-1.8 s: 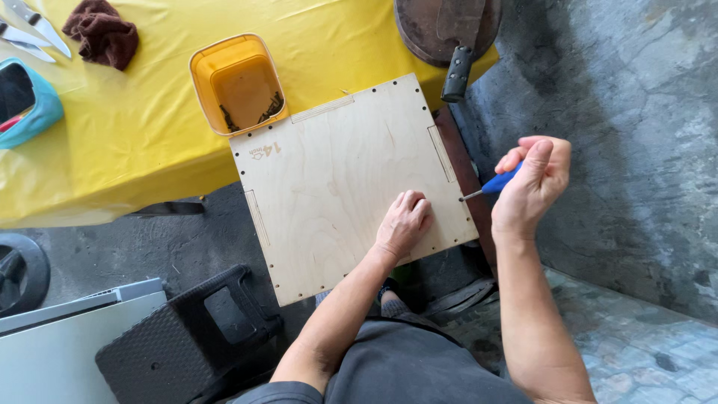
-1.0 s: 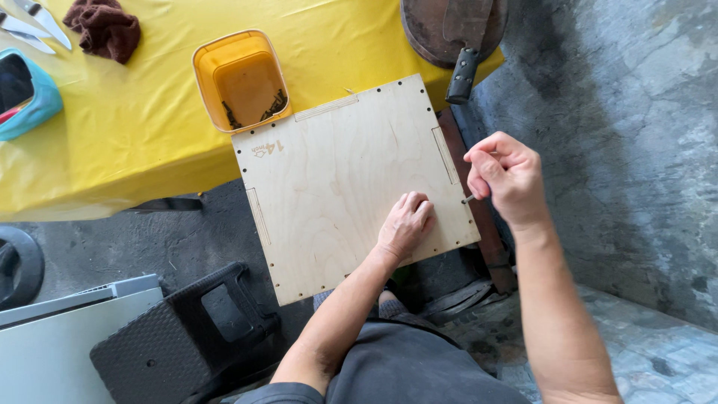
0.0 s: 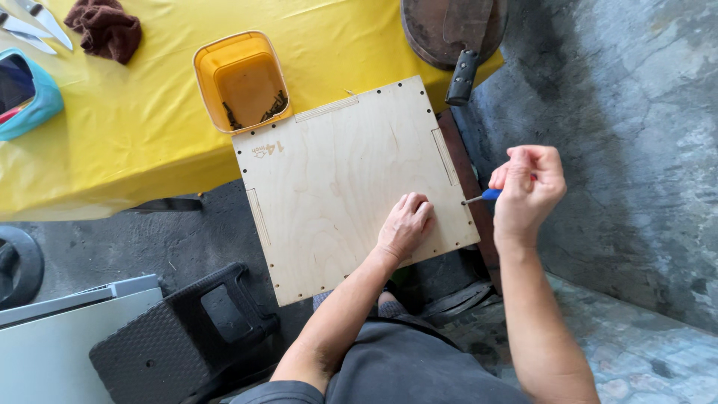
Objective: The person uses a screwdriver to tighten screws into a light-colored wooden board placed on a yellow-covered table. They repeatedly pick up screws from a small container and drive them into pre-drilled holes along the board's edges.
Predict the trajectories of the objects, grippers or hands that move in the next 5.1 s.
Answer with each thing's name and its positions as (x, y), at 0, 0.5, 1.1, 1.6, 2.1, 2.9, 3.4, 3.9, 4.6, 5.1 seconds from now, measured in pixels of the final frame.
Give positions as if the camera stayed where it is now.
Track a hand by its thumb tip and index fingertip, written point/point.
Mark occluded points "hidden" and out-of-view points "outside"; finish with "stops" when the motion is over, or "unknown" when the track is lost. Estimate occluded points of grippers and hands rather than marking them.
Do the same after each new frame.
blue screwdriver with red cap: (495, 194) (501, 201) (491, 182) (496, 185) (501, 183) (493, 197) (498, 188) (479, 189) (506, 197) (506, 182)
right hand: (518, 150)/(510, 158) (496, 199)/(470, 176) (505, 145)/(506, 140) (486, 196)/(462, 188) (527, 157)/(500, 157) (515, 161)/(507, 159) (502, 152)/(494, 152) (462, 172)/(452, 171) (532, 163)/(527, 170) (502, 180)/(483, 174)

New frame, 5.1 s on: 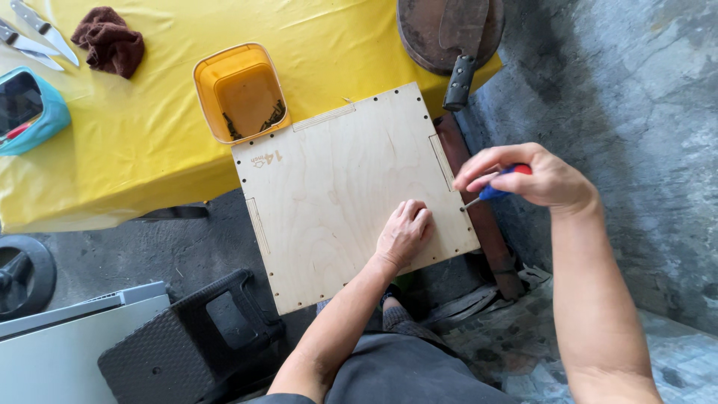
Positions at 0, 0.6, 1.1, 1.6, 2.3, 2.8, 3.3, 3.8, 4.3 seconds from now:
right hand: (493, 186)/(475, 180) (539, 152)/(509, 154) (488, 164)/(478, 168) (482, 177)/(467, 167) (511, 166)/(490, 160) (491, 199)/(465, 185) (501, 156)/(487, 159) (509, 197)/(484, 175) (495, 172)/(491, 167)

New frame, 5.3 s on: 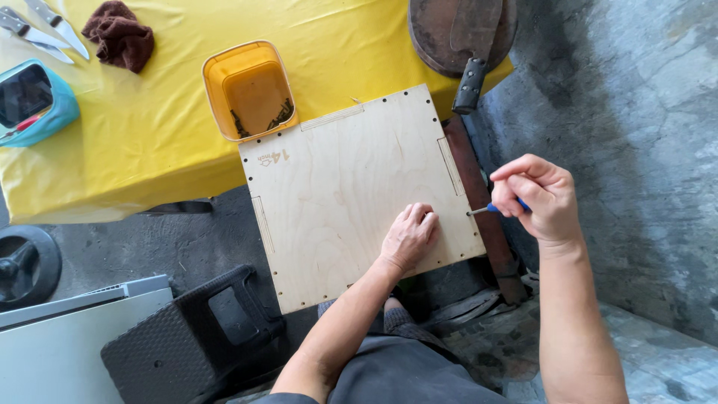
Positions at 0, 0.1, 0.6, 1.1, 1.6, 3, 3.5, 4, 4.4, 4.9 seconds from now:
blue screwdriver with red cap: (507, 205) (503, 203) (498, 201) (506, 205) (496, 207) (521, 204) (430, 221) (423, 236) (439, 243) (539, 301)
left hand: (434, 227)/(433, 220) (435, 227)/(434, 219) (432, 226)/(431, 220) (431, 224)/(430, 219) (429, 224)/(428, 218) (427, 229)/(425, 220) (279, 125)/(277, 121) (293, 121)/(297, 112) (288, 104)/(282, 102) (386, 190)/(390, 192)
right hand: (512, 177)/(499, 179) (506, 173)/(490, 171) (512, 158)/(502, 153) (488, 193)/(481, 191) (509, 170)/(504, 165) (581, 149)/(539, 162) (460, 185)/(448, 181) (455, 219)/(443, 213) (483, 224)/(466, 222) (611, 300)/(593, 293)

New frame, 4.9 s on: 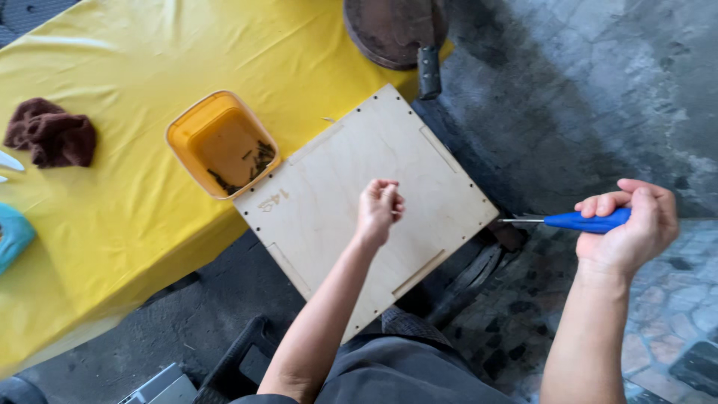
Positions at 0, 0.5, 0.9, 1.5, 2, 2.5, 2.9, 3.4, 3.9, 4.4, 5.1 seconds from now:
blue screwdriver with red cap: (578, 221) (601, 212) (596, 205) (589, 199) (570, 181) (560, 178) (557, 181) (559, 181) (544, 169) (546, 163) (532, 181)
small black screw: hidden hidden (485, 190) (488, 190) (487, 190) (494, 186) (496, 186) (495, 187) (507, 186) (509, 192) (497, 199)
left hand: (392, 185)/(396, 185) (481, 185)/(479, 182) (481, 187)/(481, 186) (481, 191)/(484, 186) (478, 195)/(482, 177) (483, 195)/(483, 188) (483, 194)/(484, 187) (481, 195)/(484, 187) (468, 202)/(470, 180) (451, 209)/(450, 197) (448, 211)/(448, 203)
right hand: (637, 193)/(620, 194) (662, 182)/(646, 185) (652, 173)/(637, 177) (643, 165)/(627, 171) (614, 146)/(597, 152) (600, 140)/(585, 145) (588, 147)/(573, 149) (594, 146)/(578, 151) (562, 127)/(544, 131) (559, 161)/(553, 137) (524, 159)/(517, 161)

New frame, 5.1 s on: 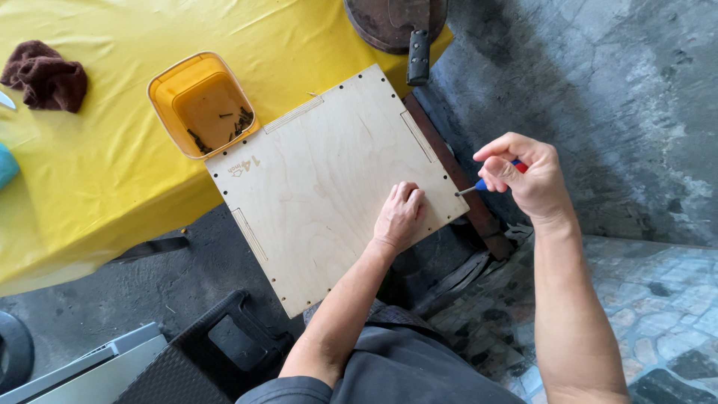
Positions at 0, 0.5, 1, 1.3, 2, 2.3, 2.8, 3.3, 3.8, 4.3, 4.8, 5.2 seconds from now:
right hand: (488, 156)/(483, 158) (488, 178)/(479, 157) (500, 141)/(519, 146) (485, 173)/(477, 157) (502, 144)/(506, 144) (482, 157)/(485, 150) (504, 173)/(496, 154) (490, 153)/(515, 152) (505, 163)/(483, 156) (502, 177)/(486, 159) (479, 169)/(486, 150) (494, 156)/(485, 152)

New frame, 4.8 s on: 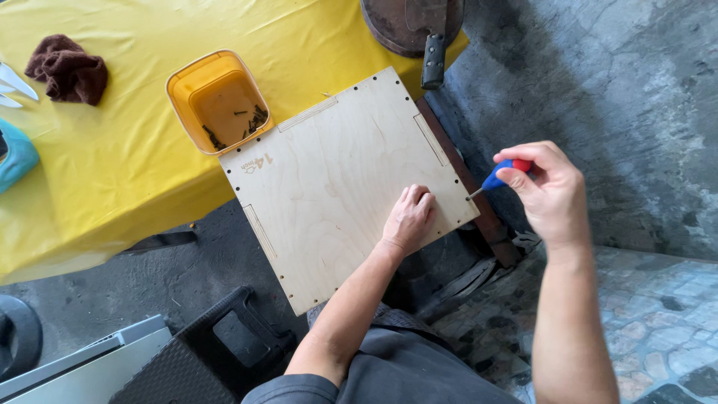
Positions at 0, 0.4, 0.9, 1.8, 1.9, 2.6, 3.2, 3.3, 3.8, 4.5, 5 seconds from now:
blue screwdriver with red cap: (499, 177) (509, 184) (509, 184) (509, 183) (516, 180) (501, 173) (510, 182) (511, 181) (500, 186) (496, 181) (505, 181)
left hand: (431, 210)/(432, 201) (433, 210)/(433, 203) (428, 215)/(430, 203) (392, 229)/(391, 221) (390, 230)/(390, 221) (383, 231)/(382, 225) stops
right hand: (492, 178)/(500, 159) (508, 166)/(499, 161) (529, 166)/(513, 158) (525, 171)/(513, 155) (531, 166)/(514, 148) (523, 144)/(508, 149) (535, 140)/(523, 147) (549, 137)/(534, 144) (514, 158)/(498, 159) (505, 144)/(501, 141) (535, 140)/(522, 145)

